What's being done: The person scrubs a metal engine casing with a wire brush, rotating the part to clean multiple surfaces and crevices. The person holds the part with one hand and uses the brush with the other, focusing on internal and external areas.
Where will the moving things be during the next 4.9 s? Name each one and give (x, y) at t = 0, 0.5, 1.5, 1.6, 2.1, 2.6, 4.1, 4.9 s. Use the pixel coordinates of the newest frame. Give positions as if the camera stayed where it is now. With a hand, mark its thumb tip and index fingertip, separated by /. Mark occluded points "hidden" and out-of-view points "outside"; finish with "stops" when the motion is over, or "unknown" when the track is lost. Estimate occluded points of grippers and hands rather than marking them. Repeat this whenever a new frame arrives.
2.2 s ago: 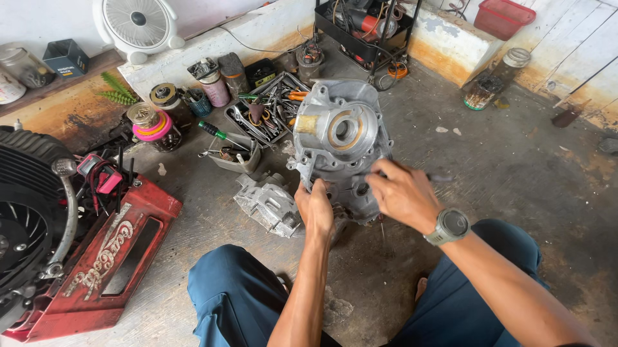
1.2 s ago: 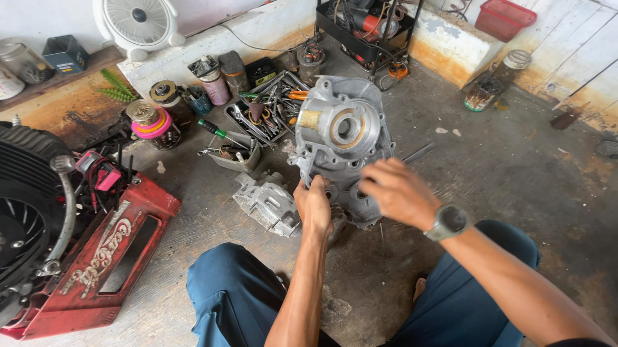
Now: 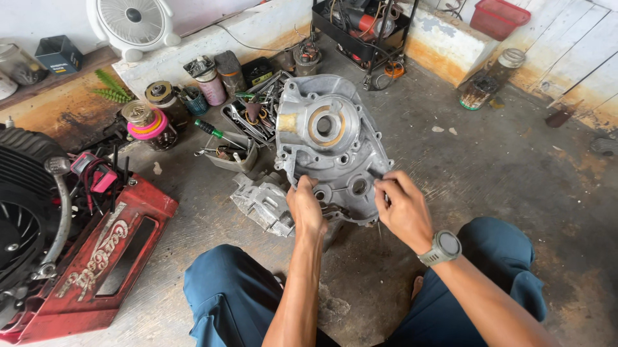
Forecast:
silver metal engine casing half: (331, 147) (329, 148) (327, 145) (325, 147) (332, 141) (329, 141) (352, 144) (356, 143)
small black-handled wire brush: (386, 183) (375, 201) (398, 196) (399, 200) (398, 175) (388, 172) (387, 184) (386, 178)
left hand: (310, 186)/(309, 184) (312, 189)/(307, 192) (310, 186)/(311, 185) (309, 186)/(311, 184) (312, 180)/(315, 177) (312, 182)/(315, 178) (329, 190)/(322, 176) (339, 192)/(327, 180)
right hand: (378, 187)/(377, 189) (362, 196)/(363, 200) (389, 189)/(390, 193) (392, 192)/(391, 196) (404, 183)/(392, 177) (389, 186)/(384, 183) (377, 194)/(375, 191) (380, 185)/(377, 182)

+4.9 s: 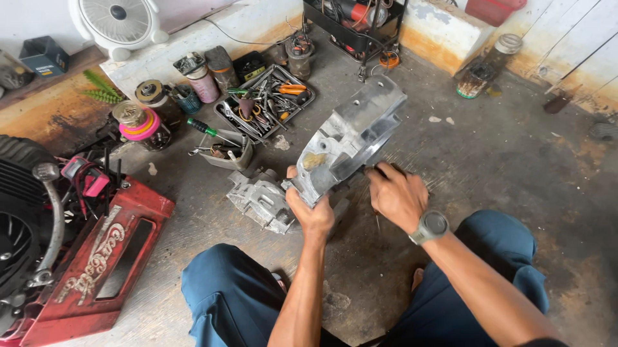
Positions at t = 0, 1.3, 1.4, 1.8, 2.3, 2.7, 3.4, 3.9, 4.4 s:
silver metal engine casing half: (348, 140) (343, 139) (342, 138) (337, 139) (335, 136) (312, 136) (323, 139) (330, 141) (322, 139)
small black-handled wire brush: (380, 173) (374, 192) (375, 183) (373, 181) (375, 178) (364, 194) (375, 185) (388, 180) (378, 190)
left hand: (331, 190)/(319, 178) (322, 195)/(312, 184) (331, 187)/(311, 178) (320, 191)/(309, 184) (319, 188)/(311, 179) (301, 185)/(294, 177) (310, 186)/(303, 182) (313, 189)/(307, 184) (307, 189)/(297, 183)
right hand: (373, 181)/(371, 179) (366, 185)/(370, 185) (366, 187)/(370, 188) (355, 189)/(357, 192) (364, 188)/(365, 184) (362, 199)/(353, 196) (365, 191)/(357, 195) (373, 187)/(367, 183) (367, 196)/(362, 197)

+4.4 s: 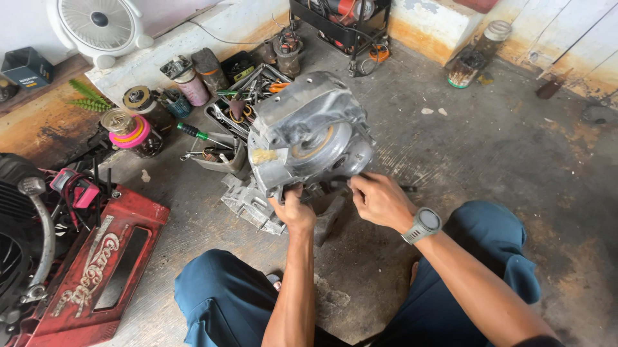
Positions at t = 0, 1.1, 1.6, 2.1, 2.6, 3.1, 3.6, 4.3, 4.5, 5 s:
silver metal engine casing half: (310, 137) (300, 139) (310, 138) (306, 135) (330, 140) (328, 139) (339, 137) (338, 140) (340, 137) (335, 142)
small black-handled wire brush: (369, 185) (365, 184) (358, 185) (364, 181) (374, 195) (378, 196) (376, 189) (352, 197) (361, 193) (367, 192)
left hand: (297, 188)/(288, 183) (299, 186)/(295, 178) (304, 192)/(302, 189) (305, 188)/(306, 178) (303, 188)/(302, 185) (308, 187)/(304, 187) (311, 167)/(313, 162) (312, 168)/(331, 163) (310, 165)/(336, 159) (308, 172)/(328, 162)
right hand: (358, 191)/(354, 193) (358, 188)/(359, 194) (348, 193)/(340, 198) (356, 188)/(342, 191) (362, 199)/(354, 203) (366, 198)/(361, 198) (361, 193)/(356, 197) (350, 202)/(348, 210) (352, 198)/(351, 207) (354, 195)/(349, 199)

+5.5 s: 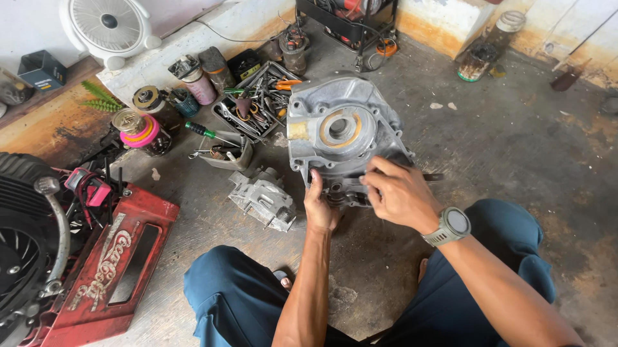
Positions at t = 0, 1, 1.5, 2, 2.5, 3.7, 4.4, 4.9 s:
silver metal engine casing half: (346, 141) (342, 139) (343, 140) (338, 136) (334, 130) (339, 129) (337, 137) (377, 119)
small black-handled wire brush: (389, 179) (391, 185) (399, 182) (415, 195) (396, 201) (385, 178) (417, 155) (465, 146)
left hand: (314, 166)/(328, 154) (307, 156)/(319, 147) (308, 152)/(322, 145) (301, 157)/(313, 148) (300, 166)/(306, 151) (319, 170)/(315, 154) (309, 155)/(309, 150) (345, 147)/(330, 125)
right hand: (371, 187)/(369, 192) (376, 192)/(370, 197) (379, 194)/(375, 198) (395, 205)/(389, 209) (381, 205)/(379, 208) (382, 192)/(385, 191) (412, 147)/(413, 141) (472, 126)/(464, 127)

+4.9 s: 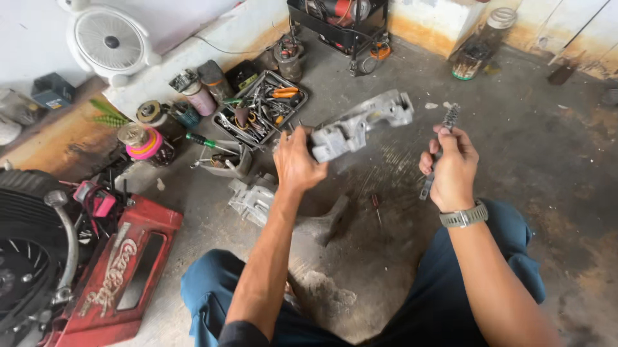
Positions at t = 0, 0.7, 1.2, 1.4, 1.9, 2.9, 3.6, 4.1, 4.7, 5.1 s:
silver metal engine casing half: (355, 127) (333, 143) (334, 151) (334, 151) (304, 148) (304, 163) (301, 164) (304, 156) (304, 171) (308, 166)
small black-handled wire brush: (439, 149) (414, 128) (399, 151) (410, 117) (400, 140) (368, 166) (351, 172) (382, 166) (382, 156) (391, 165)
left hand: (327, 155)/(311, 135) (313, 175)/(294, 160) (318, 178)/(297, 165) (312, 181)/(296, 164) (292, 170)/(295, 153) (294, 176)/(294, 157) (301, 177)/(289, 155) (289, 154)/(278, 151) (278, 163)/(278, 172) (273, 168)/(280, 171)
right hand: (444, 129)/(436, 131) (424, 142)/(415, 122) (386, 156)/(394, 157) (405, 138)/(398, 138) (397, 151)/(390, 152) (378, 177)/(367, 162) (365, 181)/(358, 176) (391, 171)/(387, 192) (389, 166)/(390, 142) (395, 177)/(390, 161)

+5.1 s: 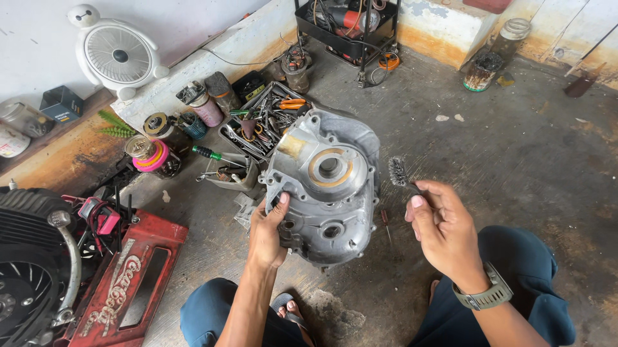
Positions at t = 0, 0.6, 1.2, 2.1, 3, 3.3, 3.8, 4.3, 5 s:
silver metal engine casing half: (324, 186) (335, 193) (338, 191) (331, 185) (336, 191) (336, 198) stops
small black-handled wire brush: (414, 189) (410, 196) (404, 199) (364, 185) (362, 192) (361, 199) (360, 191) (354, 192) (357, 200)
left hand: (287, 189)/(294, 190) (292, 202)/(298, 196) (297, 202)/(299, 198) (324, 204)/(305, 202) (326, 208)/(307, 202) (326, 211)/(307, 203) (324, 208)/(306, 199) (320, 209)/(302, 203) (320, 213)/(304, 205)
right hand: (419, 202)/(413, 184) (414, 209)/(412, 193) (408, 210)/(404, 194) (371, 204)/(362, 189) (366, 205)/(353, 198) (363, 202)/(354, 201) (362, 209)/(354, 205) (355, 206)/(347, 198) (360, 207)/(351, 206)

